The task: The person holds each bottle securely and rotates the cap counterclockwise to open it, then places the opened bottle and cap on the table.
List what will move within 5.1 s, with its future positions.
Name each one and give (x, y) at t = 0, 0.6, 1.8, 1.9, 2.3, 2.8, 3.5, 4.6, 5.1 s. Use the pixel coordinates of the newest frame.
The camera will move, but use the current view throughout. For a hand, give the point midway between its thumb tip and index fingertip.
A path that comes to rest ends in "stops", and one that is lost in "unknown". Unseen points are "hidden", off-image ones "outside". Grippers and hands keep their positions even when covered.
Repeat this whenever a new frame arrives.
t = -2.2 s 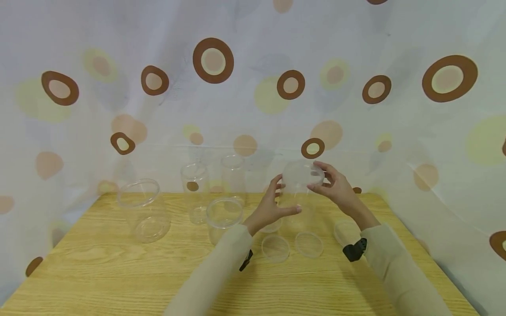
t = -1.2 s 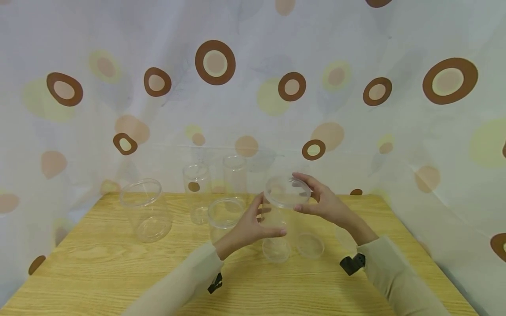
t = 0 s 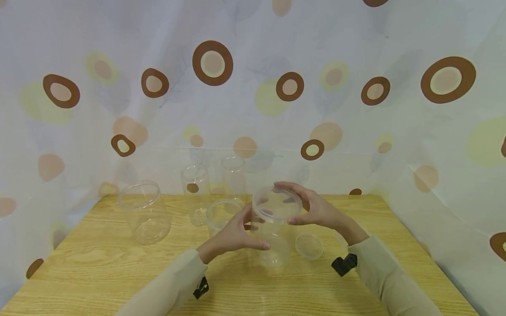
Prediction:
right hand: (285, 200) (289, 197) (288, 193) (289, 194) stops

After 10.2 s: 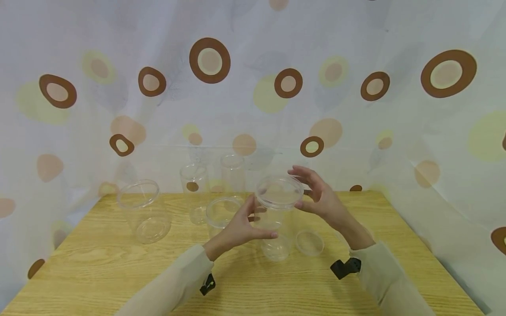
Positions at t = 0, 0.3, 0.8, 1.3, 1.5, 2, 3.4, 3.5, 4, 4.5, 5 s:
large clear plastic jar: (277, 223) (276, 222) (277, 224) (277, 225) (277, 226) (272, 221) (276, 229) (277, 228) (266, 215) (245, 202) (206, 194)
clear round screw lid: (280, 190) (279, 189) (280, 192) (281, 193) (281, 194) (275, 188) (285, 186) (289, 181) (309, 162) (316, 167) (311, 183)
left hand: (276, 207) (275, 206) (277, 207) (277, 210) (278, 210) (274, 206) (278, 212) (277, 212) (266, 201) (246, 191) (209, 186)
right hand: (296, 184) (292, 188) (291, 188) (292, 186) (292, 186) (293, 184) (294, 180) (297, 176) (318, 160) (323, 164) (317, 179)

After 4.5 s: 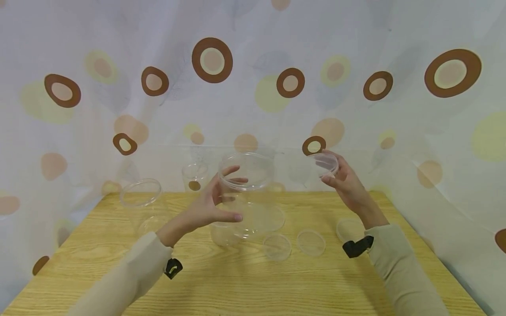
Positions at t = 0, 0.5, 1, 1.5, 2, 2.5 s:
large clear plastic jar: (247, 201) (208, 193) (175, 200) (176, 223) (181, 230) (181, 229)
clear round screw lid: (318, 167) (313, 183) (314, 194) (317, 204) (316, 209) (315, 214)
left hand: (247, 190) (211, 186) (177, 195) (178, 215) (184, 223) (184, 221)
right hand: (324, 164) (319, 179) (316, 189) (314, 198) (311, 201) (307, 207)

